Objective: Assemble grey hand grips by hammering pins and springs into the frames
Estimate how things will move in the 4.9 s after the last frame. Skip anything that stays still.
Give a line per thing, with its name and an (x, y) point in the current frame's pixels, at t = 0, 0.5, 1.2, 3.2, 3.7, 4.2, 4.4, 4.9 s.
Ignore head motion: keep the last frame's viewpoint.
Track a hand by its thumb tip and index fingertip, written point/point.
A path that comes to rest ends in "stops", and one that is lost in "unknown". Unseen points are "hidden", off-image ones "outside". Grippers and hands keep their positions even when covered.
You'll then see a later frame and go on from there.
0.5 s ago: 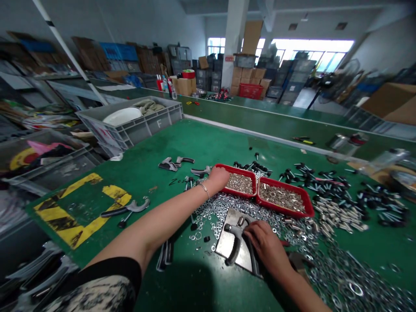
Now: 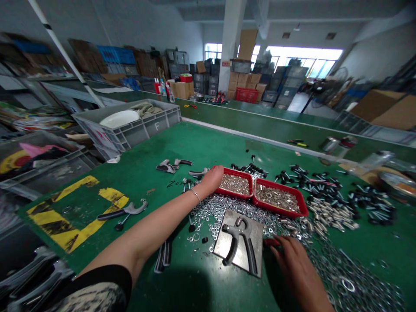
grey hand grip with black handles: (240, 237) (240, 237) (240, 236) (240, 237) (160, 235) stops
claw hammer with wooden handle: (293, 262) (290, 261) (268, 238) hidden hidden (288, 286) stops
short grey and black grip handle: (165, 167) (165, 167) (165, 167) (165, 167) (165, 167) (169, 162) (168, 160) (215, 255)
left hand: (220, 174)/(222, 172) (224, 178)/(226, 180) (240, 213)/(240, 217) (229, 229)/(226, 228) (146, 219)/(152, 209) (171, 172)/(171, 170) (175, 165)/(172, 166) (208, 253)/(218, 252)
right hand: (274, 254)/(272, 240) (294, 284)/(286, 269) (267, 243)/(263, 255) unknown

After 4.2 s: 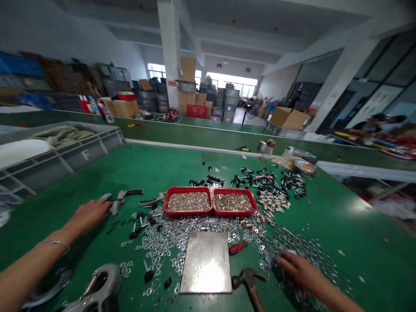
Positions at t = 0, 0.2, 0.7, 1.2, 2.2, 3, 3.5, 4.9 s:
short grey and black grip handle: (104, 200) (101, 199) (176, 302) (182, 265) (190, 284) (206, 276) outside (209, 282)
small steel spring: hidden hidden (274, 218) (225, 292) (210, 287) (232, 275) (213, 299) (199, 265)
left hand: (109, 213)/(109, 210) (112, 203)/(107, 205) (167, 302)/(180, 293) (165, 267)/(173, 261) (205, 280)/(206, 285) (206, 290)/(206, 262) outside/(230, 295) (207, 267)/(209, 263)
right hand: (274, 255)/(276, 264) (272, 215)/(273, 217) (275, 212)/(271, 209) (227, 288)/(228, 289) (213, 275)/(212, 288) (229, 278)/(230, 269) (219, 287)/(218, 289) (219, 272)/(216, 279)

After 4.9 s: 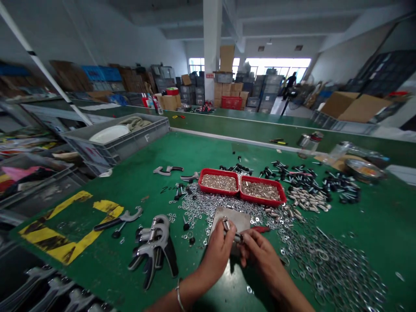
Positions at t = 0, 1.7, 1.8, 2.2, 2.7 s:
short grey and black grip handle: (234, 237) (236, 231) (228, 237) (235, 246) (237, 243)
small steel spring: (226, 225) (225, 219) (218, 223) (226, 229) (231, 228)
left hand: (233, 228)/(234, 228) (233, 219)/(235, 222) (229, 224)/(233, 226) (233, 232)/(239, 234) (236, 235)/(236, 235)

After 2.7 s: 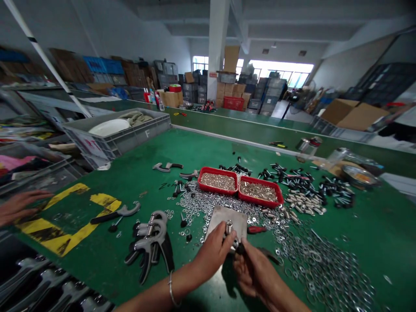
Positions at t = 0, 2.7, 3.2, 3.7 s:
claw hammer with wooden handle: (268, 260) (268, 260) (268, 247) (267, 236)
short grey and black grip handle: (234, 243) (226, 226) stops
small steel spring: (229, 227) (238, 225) stops
right hand: (242, 242)/(238, 257) (281, 250)/(274, 237) unknown

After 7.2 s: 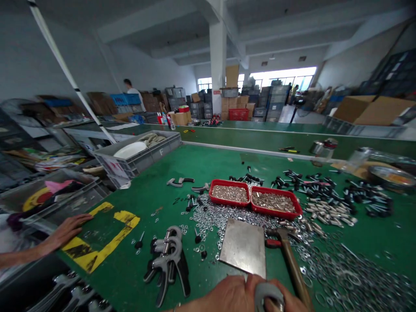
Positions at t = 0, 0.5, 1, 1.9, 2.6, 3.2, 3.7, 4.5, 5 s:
claw hammer with wooden handle: (286, 245) (286, 245) (286, 245) (286, 245) (286, 245) (275, 233) (262, 243) (303, 280) (303, 280)
short grey and black grip handle: (273, 306) (246, 246) (246, 246) (246, 251) (250, 250) (250, 251) (248, 252) (234, 249) (234, 248)
hooked grey and black grip frame: (261, 293) (239, 238) (239, 238) (244, 240) (246, 231) (247, 231) (242, 238) (246, 247) (246, 247)
small steel spring: hidden (252, 237) (252, 237) (252, 240) hidden hidden hidden (235, 235) (237, 235)
small red-handled tool: (273, 244) (273, 244) (273, 244) (273, 244) (273, 244) (273, 244) (274, 237) (276, 227) (265, 217)
left hand: outside/(266, 287) (253, 222)/(250, 219) (264, 198)/(264, 199) (243, 232)/(241, 236) (248, 238)/(246, 240) (247, 238)/(246, 240) (246, 255)/(238, 222) (238, 256)/(235, 241) (236, 248)/(233, 233)

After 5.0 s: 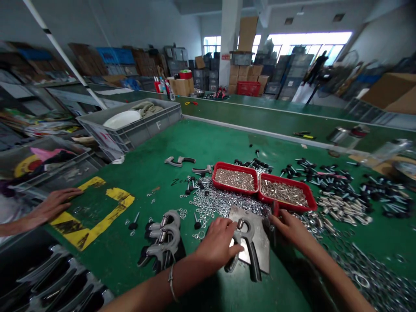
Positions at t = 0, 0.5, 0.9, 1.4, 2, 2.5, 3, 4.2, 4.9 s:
claw hammer with wooden handle: (312, 279) (312, 279) (312, 279) (312, 279) (312, 279) (312, 279) (312, 279) hidden (284, 236)
small red-handled tool: (276, 211) hidden hidden hidden hidden hidden (292, 226) stops
right hand: (272, 215)/(276, 219) (247, 182)/(248, 184) (247, 179)/(249, 177) (246, 183)/(249, 179) (248, 183)/(250, 180) (251, 184)/(253, 185) (246, 234)/(245, 236) unknown

